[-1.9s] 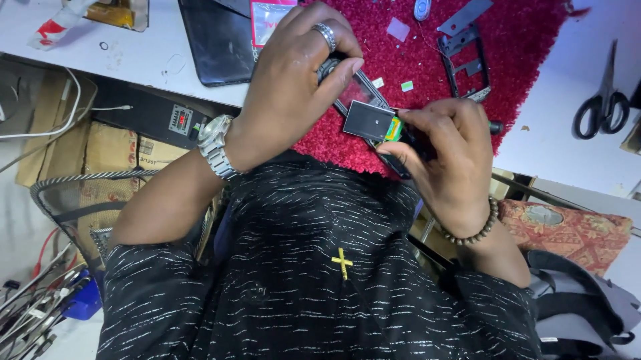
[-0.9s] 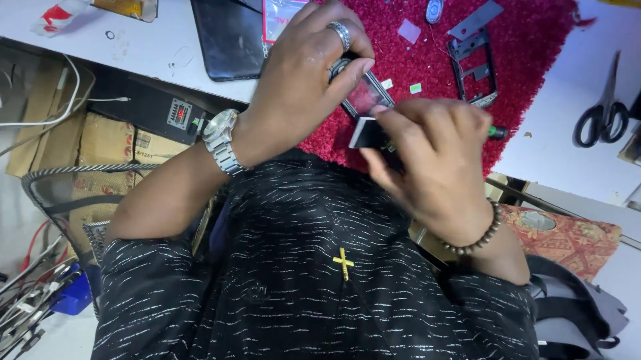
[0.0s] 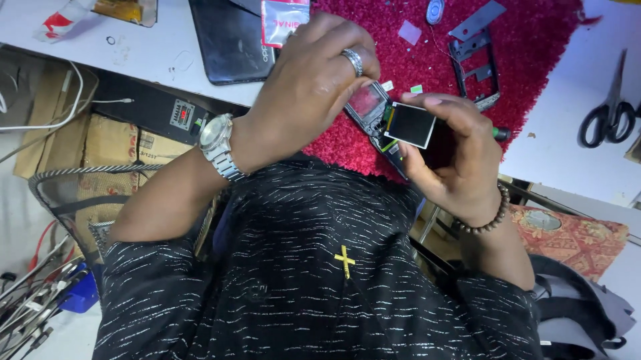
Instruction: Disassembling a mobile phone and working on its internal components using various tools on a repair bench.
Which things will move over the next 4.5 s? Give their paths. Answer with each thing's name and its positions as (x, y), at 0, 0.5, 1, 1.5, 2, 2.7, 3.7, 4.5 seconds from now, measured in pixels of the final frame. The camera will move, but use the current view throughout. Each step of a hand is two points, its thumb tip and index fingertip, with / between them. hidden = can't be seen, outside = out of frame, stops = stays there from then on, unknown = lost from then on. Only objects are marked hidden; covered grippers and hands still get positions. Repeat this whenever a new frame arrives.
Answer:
small LCD screen with green ribbon: (411, 125) (416, 119) (420, 111) (433, 126) (418, 129) (421, 127) (411, 132) (411, 132)
left hand: (375, 82)/(370, 75) (379, 91)/(375, 78) (376, 91)/(376, 77) (373, 82)/(374, 76) (372, 81)/(373, 83) (340, 51)/(343, 36) (366, 63)/(359, 57) (357, 74)/(361, 61)
right hand: (396, 141)/(431, 104) (408, 138)/(429, 99) (414, 131)/(430, 87) (424, 147)/(456, 104) (408, 149)/(439, 115) (419, 138)/(442, 111) (380, 51)/(388, 56) (423, 17)/(436, 32)

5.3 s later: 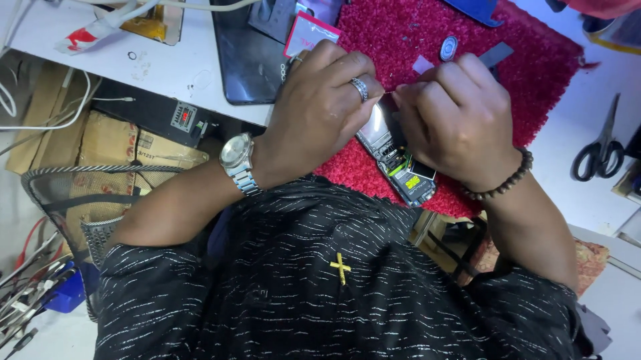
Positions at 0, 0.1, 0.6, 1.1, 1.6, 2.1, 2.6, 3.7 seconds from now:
left hand: (375, 98)/(377, 92) (373, 100)/(376, 92) (349, 79)/(380, 70) (358, 84)/(373, 80) (362, 90)/(370, 87) (338, 75)/(371, 67) (386, 116)/(401, 102) (394, 112)/(395, 110)
right hand: (397, 87)/(420, 103) (401, 95)/(421, 111) (399, 107)/(416, 115) (396, 116)/(412, 115) (395, 117)/(408, 116) (397, 114)/(421, 121) (397, 123)/(408, 114) (480, 179)/(499, 158)

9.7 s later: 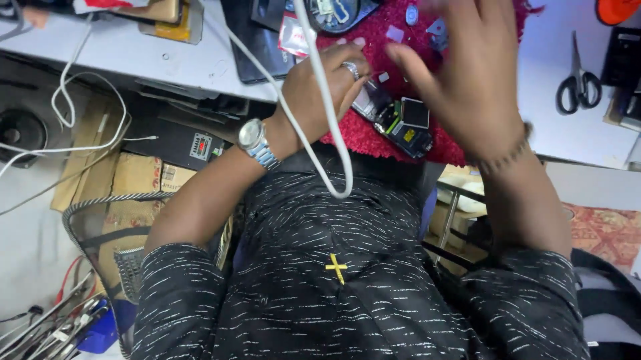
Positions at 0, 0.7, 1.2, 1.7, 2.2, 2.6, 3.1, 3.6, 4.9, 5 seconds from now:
small LCD screen with green ribbon: (415, 113) (415, 113) (415, 113) (416, 111) (414, 106) (411, 102) (370, 93) (356, 99) (356, 77) (356, 76)
opened black mobile phone: (389, 117) (389, 117) (389, 117) (386, 115) (384, 114) (380, 112) (388, 118) (383, 104) (373, 101) (373, 100)
thick white power cord: (334, 130) (168, 145) (218, 117) stops
left hand: (363, 77)/(363, 70) (364, 83)/(367, 76) (364, 77)/(373, 72) (367, 76)/(375, 68) (378, 84)/(374, 69) (363, 76)/(372, 66) (360, 70)/(371, 64) (362, 64)/(365, 67) (365, 48)/(366, 53) (365, 46)/(366, 53)

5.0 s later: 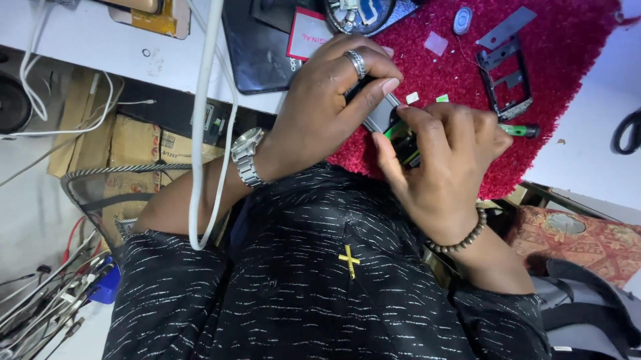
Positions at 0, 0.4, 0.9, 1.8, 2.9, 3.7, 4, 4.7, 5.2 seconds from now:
small LCD screen with green ribbon: (380, 113) (384, 119) (391, 121) (388, 115) (393, 113) (389, 117) (390, 116) (389, 116) (386, 123)
left hand: (396, 79)/(396, 81) (396, 87)/(398, 84) (391, 110)/(402, 93) (384, 124)/(400, 102) (385, 114)/(401, 98) (384, 120)/(395, 101) (382, 123)/(397, 101) (381, 118)/(397, 102) (381, 115)/(399, 101)
right hand: (373, 131)/(406, 110) (373, 140)/(413, 106) (383, 145)/(419, 114) (377, 136)/(420, 118) (392, 134)/(421, 121) (378, 133)/(416, 115) (378, 131)/(415, 114) (385, 130)/(415, 116) (395, 133)/(395, 122)

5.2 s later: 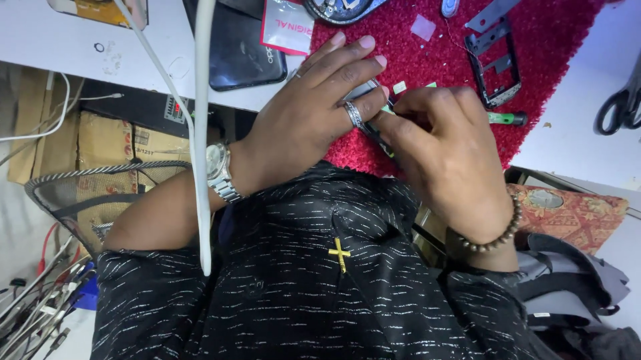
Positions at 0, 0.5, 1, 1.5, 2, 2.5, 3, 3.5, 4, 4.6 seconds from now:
small LCD screen with green ribbon: (373, 118) (369, 120) (386, 118) (394, 123) (388, 127) (407, 140) (418, 161) (412, 157) (400, 163) (399, 159)
opened black mobile phone: (382, 136) (378, 130) (398, 130) (396, 136) (397, 133) (397, 123) (392, 121) (391, 117) (387, 118) (391, 122)
left hand: (368, 109)/(386, 93) (366, 106)/(385, 91) (372, 118)/(392, 89) (381, 126)/(398, 89) (385, 170)/(385, 99) (388, 150)/(403, 143) (391, 200)/(411, 189) (394, 166)/(399, 162) (383, 162)/(398, 150) (380, 131)/(382, 122)
right hand: (383, 127)/(382, 116) (373, 135)/(390, 118) (382, 137)/(421, 120) (400, 145)/(446, 129) (399, 148)/(444, 131) (404, 148)/(441, 135) (427, 140)/(442, 131) (455, 123)/(466, 114) (369, 76)/(369, 61) (372, 64)/(372, 57)

